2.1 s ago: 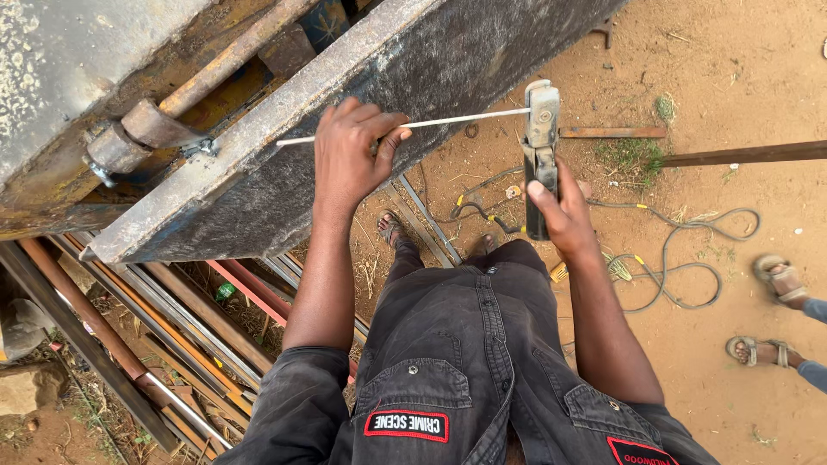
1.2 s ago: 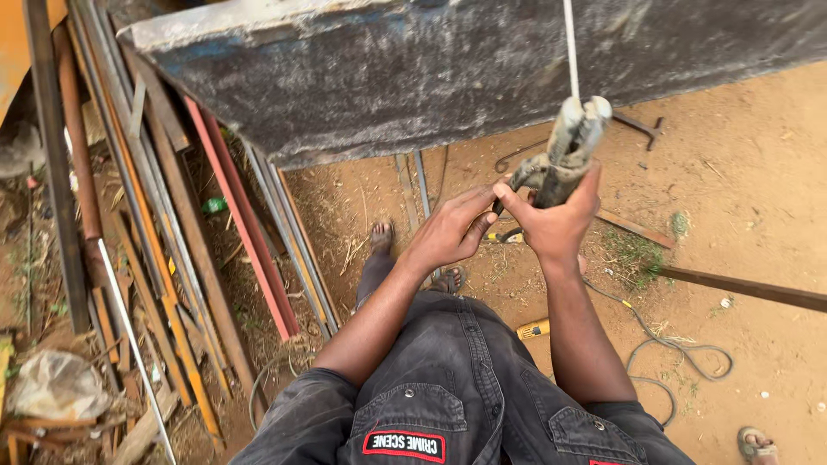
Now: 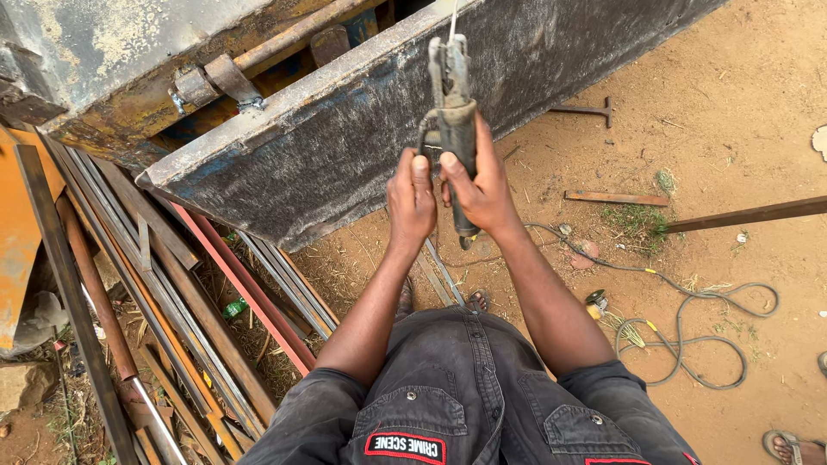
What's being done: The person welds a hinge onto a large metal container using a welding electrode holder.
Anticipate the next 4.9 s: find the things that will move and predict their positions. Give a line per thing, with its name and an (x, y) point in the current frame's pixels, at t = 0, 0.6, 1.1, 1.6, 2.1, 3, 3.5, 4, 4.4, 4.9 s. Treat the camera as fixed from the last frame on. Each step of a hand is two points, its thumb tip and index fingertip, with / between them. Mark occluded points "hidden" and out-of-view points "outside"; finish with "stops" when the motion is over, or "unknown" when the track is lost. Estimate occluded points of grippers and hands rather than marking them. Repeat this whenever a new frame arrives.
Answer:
welding electrode holder: (452, 123) (567, 43) (685, 29) (600, 121) (568, 122) (513, 137) (415, 109) (445, 139) stops
thin welding electrode rod: (454, 19) hidden hidden (556, 36) (520, 30) (494, 33) (439, 14) (459, 36) stops
left hand: (423, 156)/(433, 166) outside/(505, 24) outside (560, 172)/(555, 154) (528, 172)/(529, 154) (463, 174)/(472, 168) (373, 147)/(393, 165) (386, 161)/(403, 167) (391, 164)/(404, 170) (394, 165)/(408, 168)
right hand: (445, 155)/(465, 105) outside outside (557, 150)/(588, 115) (522, 144)/(559, 118) (471, 165)/(516, 134) (388, 146)/(435, 104) (406, 169)/(443, 145) stops

